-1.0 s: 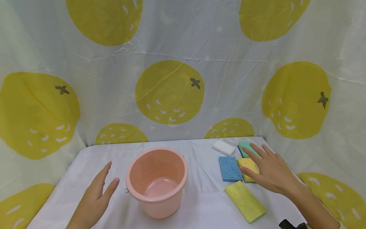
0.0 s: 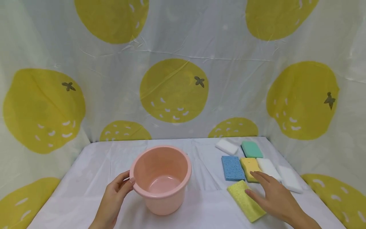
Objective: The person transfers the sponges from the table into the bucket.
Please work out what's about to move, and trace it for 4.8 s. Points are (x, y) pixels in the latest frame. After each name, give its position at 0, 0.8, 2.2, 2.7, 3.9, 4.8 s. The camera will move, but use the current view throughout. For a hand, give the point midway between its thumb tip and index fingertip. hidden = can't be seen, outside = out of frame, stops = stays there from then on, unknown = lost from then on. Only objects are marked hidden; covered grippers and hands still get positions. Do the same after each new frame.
large pale yellow sponge: (246, 201) (245, 200) (231, 176) (214, 157) (160, 156) (164, 186)
right hand: (253, 182) (250, 203) (236, 179) (218, 159) (165, 157) (174, 152)

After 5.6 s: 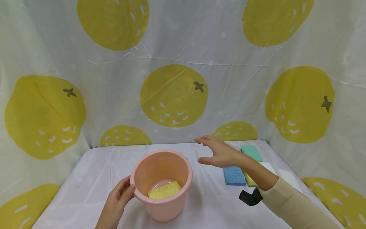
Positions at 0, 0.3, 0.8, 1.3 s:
right hand: (199, 151) (209, 150) (225, 152) (243, 154)

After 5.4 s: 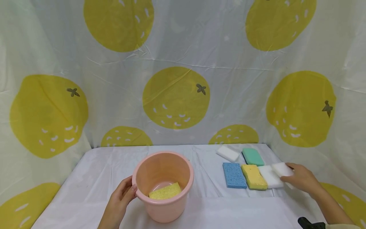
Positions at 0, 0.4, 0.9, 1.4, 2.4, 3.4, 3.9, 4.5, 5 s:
white sponge: (284, 171) (275, 166) (260, 161) (249, 157) (227, 151) (201, 148) (184, 152) (168, 156) (169, 190)
right hand: (289, 173) (280, 167) (265, 163) (251, 158) (229, 151) (201, 149) (184, 152) (170, 157) (167, 158)

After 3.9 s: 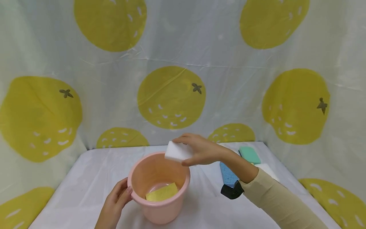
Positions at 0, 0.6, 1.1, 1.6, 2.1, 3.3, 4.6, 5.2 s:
white sponge: (180, 152) (164, 156) (165, 191) stops
right hand: (180, 153) (165, 157) (163, 159) (169, 158) (180, 156) (206, 153) (222, 152) (232, 153)

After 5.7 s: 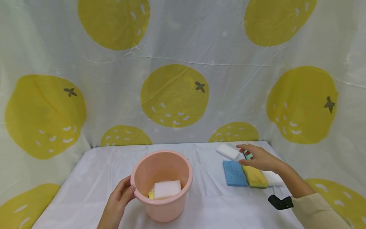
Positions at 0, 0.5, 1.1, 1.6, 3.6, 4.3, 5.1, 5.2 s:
white sponge: (273, 178) (273, 178) (273, 178) hidden (265, 168) (268, 163) (255, 154) (251, 153)
right hand: (242, 155) (247, 160) (255, 166) (256, 169) (272, 168) (277, 167) (263, 155) (260, 154)

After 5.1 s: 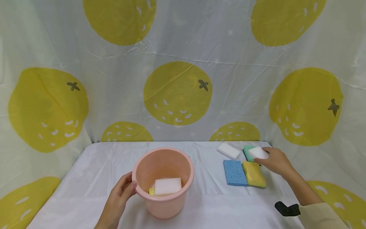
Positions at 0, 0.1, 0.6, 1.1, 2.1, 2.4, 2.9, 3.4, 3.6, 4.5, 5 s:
white sponge: (260, 155) (256, 153) (246, 148) (234, 144) (206, 141) (195, 143) (175, 148) (164, 156) (163, 156) (167, 184) (167, 184)
right hand: (264, 155) (261, 154) (249, 149) (236, 145) (207, 141) (194, 143) (175, 149) (164, 157) (163, 157) (169, 155) (182, 151)

